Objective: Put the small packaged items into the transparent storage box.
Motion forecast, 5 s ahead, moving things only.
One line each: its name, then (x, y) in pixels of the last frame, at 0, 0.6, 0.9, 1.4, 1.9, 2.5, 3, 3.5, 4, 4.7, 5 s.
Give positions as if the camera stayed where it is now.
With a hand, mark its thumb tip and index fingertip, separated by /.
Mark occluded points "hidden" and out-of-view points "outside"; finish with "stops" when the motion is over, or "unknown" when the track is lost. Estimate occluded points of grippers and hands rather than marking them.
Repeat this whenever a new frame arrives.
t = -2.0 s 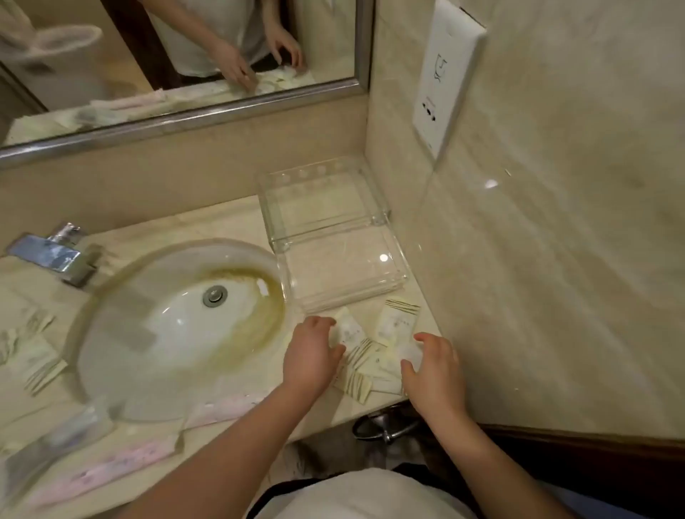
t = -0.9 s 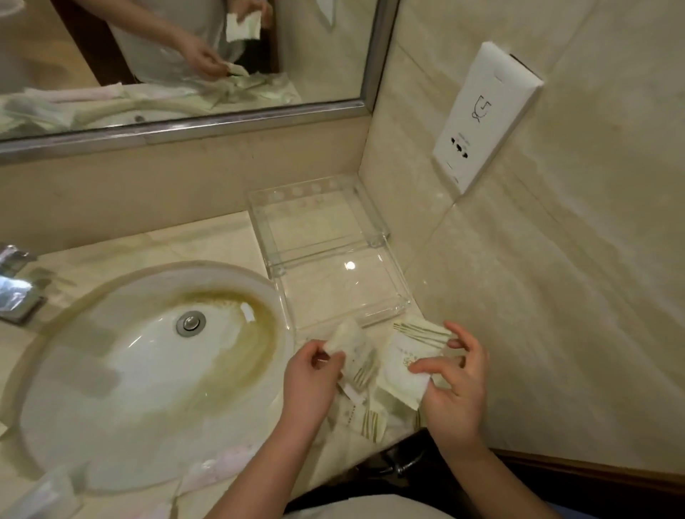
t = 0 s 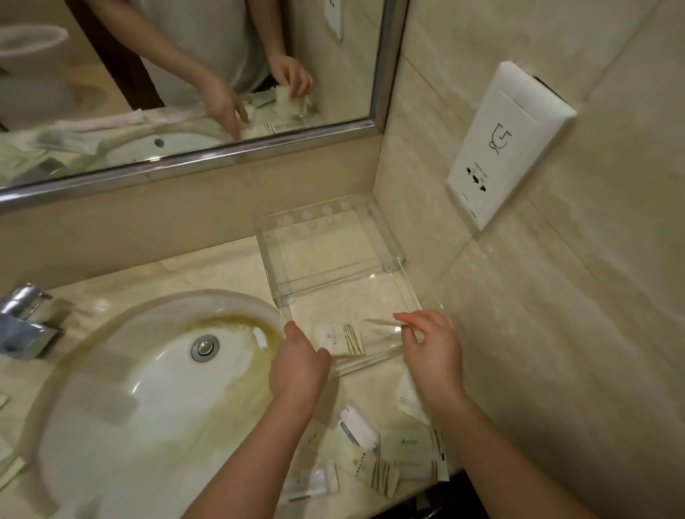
square cream striped sachet: (413, 454) (413, 454) (413, 454) (413, 454) (424, 455) (352, 412) (322, 353) (323, 305) stops
square cream striped sachet: (410, 398) (410, 398) (410, 398) (410, 398) (420, 386) (417, 386) (409, 356) (394, 322) (376, 293) (368, 289) (367, 290)
left hand: (317, 353)/(299, 334) (354, 371)/(346, 335) (356, 368)/(351, 332) (354, 390)/(364, 378) (401, 451)/(406, 425) (328, 409)/(350, 394) (309, 363)/(316, 343) (310, 329)/(314, 304) (315, 310)/(300, 294) (371, 354)/(364, 322) (372, 362)/(363, 326)
right hand: (407, 328)/(392, 317) (380, 349)/(370, 322) (371, 348)/(365, 319) (420, 363)/(416, 337) (418, 402)/(433, 362) (413, 386)/(416, 379) (411, 355)/(409, 364) (402, 331)/(400, 337) (382, 300)/(375, 309) (389, 327)/(368, 286) (375, 329)/(364, 289)

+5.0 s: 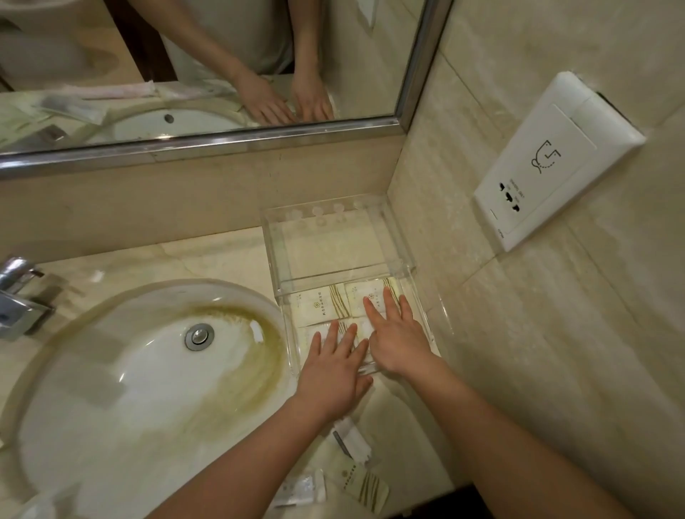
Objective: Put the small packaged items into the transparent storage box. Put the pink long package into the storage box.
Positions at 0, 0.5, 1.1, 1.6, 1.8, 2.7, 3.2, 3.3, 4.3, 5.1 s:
long cream striped packet: (349, 476) (349, 476) (349, 476) (343, 511) (359, 456) (409, 331) (416, 309) (413, 307) (342, 293) (338, 293)
pink and white toothbrush packet: (299, 490) (299, 490) (270, 505) (261, 512) (253, 488) (345, 335) (377, 341) (378, 344) (358, 347) (351, 356)
left hand: (372, 371)/(365, 332) (312, 384)/(324, 371) (279, 502)/(273, 468) (259, 501)/(249, 515) (253, 493)/(252, 492) (335, 332)/(342, 330) (369, 339)/(372, 334) (370, 341)/(374, 336) (361, 374)/(352, 333) (316, 412)/(331, 384)
right hand: (377, 337)/(369, 294) (370, 363)/(369, 342) (345, 494)/(363, 463) (359, 482)/(368, 482) (383, 448)/(384, 459) (422, 361)/(424, 354) (429, 339)/(423, 329) (426, 338)/(422, 329) (370, 290)/(374, 292) (359, 306)/(367, 315)

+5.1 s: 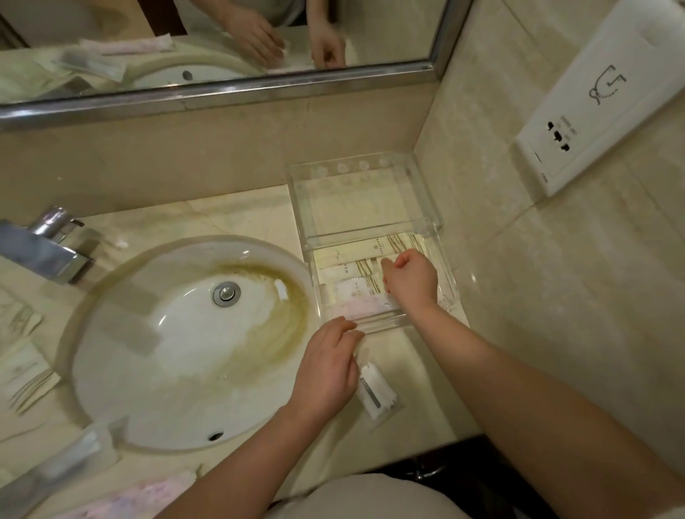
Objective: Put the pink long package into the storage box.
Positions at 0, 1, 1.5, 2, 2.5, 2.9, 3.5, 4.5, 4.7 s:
small clear cotton swab packet: (376, 392) (279, 454) (298, 405) (409, 371) (435, 335) (418, 331) (437, 315) (452, 328) (454, 328)
long pink package: (134, 501) (134, 495) (195, 470) (325, 335) (355, 294) (350, 280) (360, 285) (377, 271) (376, 272)
left hand: (345, 358)/(359, 334) (125, 507)/(122, 491) (209, 451)/(184, 452) (329, 312)/(324, 317) (347, 271)/(345, 277) (345, 258)/(345, 265) (296, 256)/(326, 273) (342, 270)/(339, 273) (341, 271)/(341, 274)
right hand: (387, 261)/(395, 269) (267, 442)/(281, 428) (289, 392)/(303, 389) (403, 357)/(408, 357) (431, 322)/(422, 314) (411, 317)/(406, 311) (431, 299)/(429, 291) (451, 327)/(450, 316) (454, 327)/(453, 313)

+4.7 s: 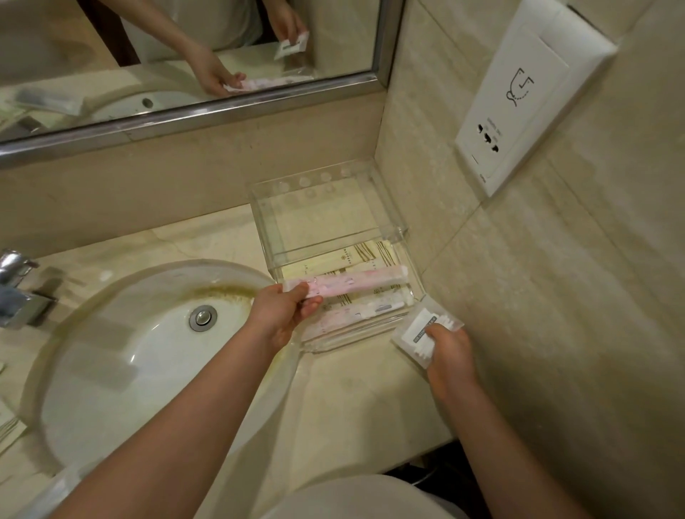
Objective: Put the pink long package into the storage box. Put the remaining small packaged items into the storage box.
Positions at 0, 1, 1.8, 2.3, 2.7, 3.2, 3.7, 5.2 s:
small clear cotton swab packet: (426, 332) (372, 275) (329, 292) (326, 312) (319, 312) stops
long cream striped packet: outside outside outside outside outside outside outside (24, 466)
long cream striped packet: outside outside outside outside outside outside outside (71, 366)
left hand: (307, 287)/(308, 289) (356, 322)/(342, 289) (302, 349)/(291, 314) (323, 354)/(317, 312) (287, 363)/(276, 318) outside outside outside/(21, 463)
right hand: (425, 331)/(424, 317) (383, 266)/(381, 275) (345, 297)/(346, 304) (338, 318)/(348, 328) (296, 325)/(299, 304) (59, 496)/(57, 473) outside (132, 407)/(125, 390)

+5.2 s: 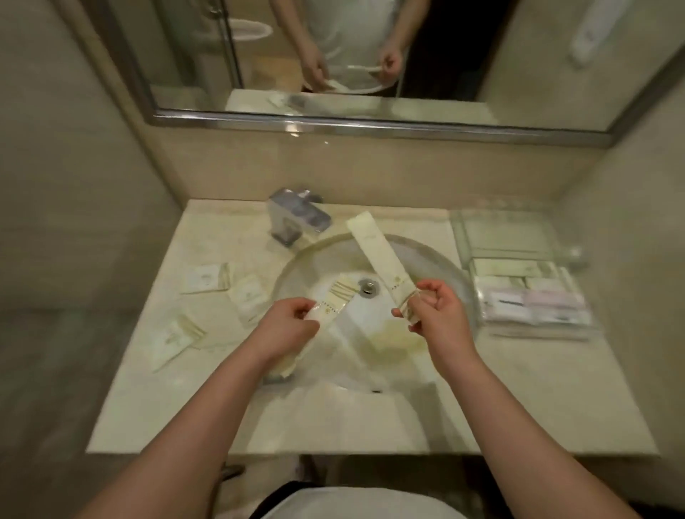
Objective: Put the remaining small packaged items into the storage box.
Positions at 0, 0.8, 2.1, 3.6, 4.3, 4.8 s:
long cream striped packet: (316, 321) (493, 288) (512, 277) (503, 277) hidden hidden
long cream striped packet: (383, 260) (576, 308) (571, 293) (513, 265) (508, 264) (508, 264)
square cream striped sachet: (205, 402) (205, 402) (205, 402) (205, 402) (205, 402) (214, 384)
left hand: (312, 326)/(328, 314) (499, 278)/(504, 279) (491, 291)/(502, 284) (496, 298)/(482, 276) (469, 308)/(449, 283) (230, 392)/(228, 359)
right hand: (412, 301)/(415, 288) (591, 337)/(600, 327) (591, 320)/(594, 308) (539, 272)/(534, 261) (465, 293)/(458, 267) (305, 362)/(298, 340)

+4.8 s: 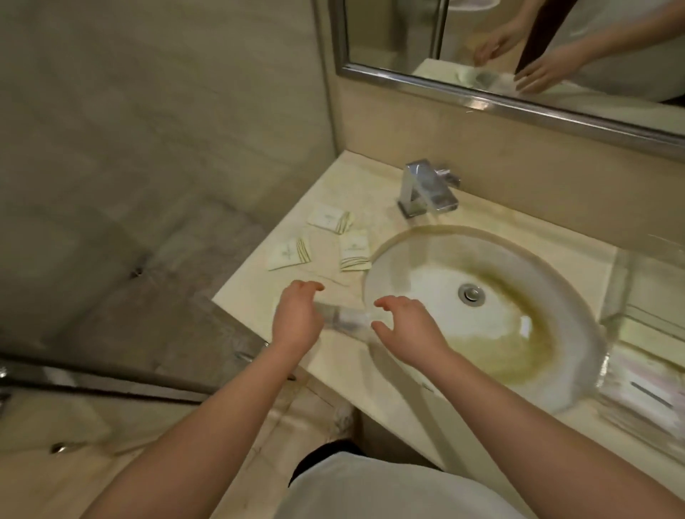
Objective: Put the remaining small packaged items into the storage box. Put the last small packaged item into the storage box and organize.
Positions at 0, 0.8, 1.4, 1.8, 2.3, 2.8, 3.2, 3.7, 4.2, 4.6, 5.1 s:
translucent packet with dark comb: (346, 319) (364, 316) (681, 432) outside (660, 376) (666, 376) (675, 379) (675, 379) (675, 379) (675, 379) hidden
square cream striped sachet: (314, 305) (317, 284) (567, 348) (640, 372) (639, 382) (654, 402) (643, 401) (643, 409) (650, 403) (650, 403) hidden
left hand: (309, 313)/(318, 288) (313, 291)/(308, 290) (547, 351)/(538, 346) (621, 372)/(612, 363) (626, 380)/(617, 367) (655, 388)/(649, 370) (642, 385)/(642, 353) (650, 452)/(655, 391) (544, 353)/(536, 306) (332, 276)/(339, 256) (295, 255)/(287, 245)
right hand: (375, 323)/(378, 303) (364, 319)/(374, 317) outside/(683, 418) outside outside outside (677, 435)/(680, 406) (673, 429)/(675, 401) (594, 363)/(603, 340) (380, 279)/(392, 263) (341, 253)/(369, 239)

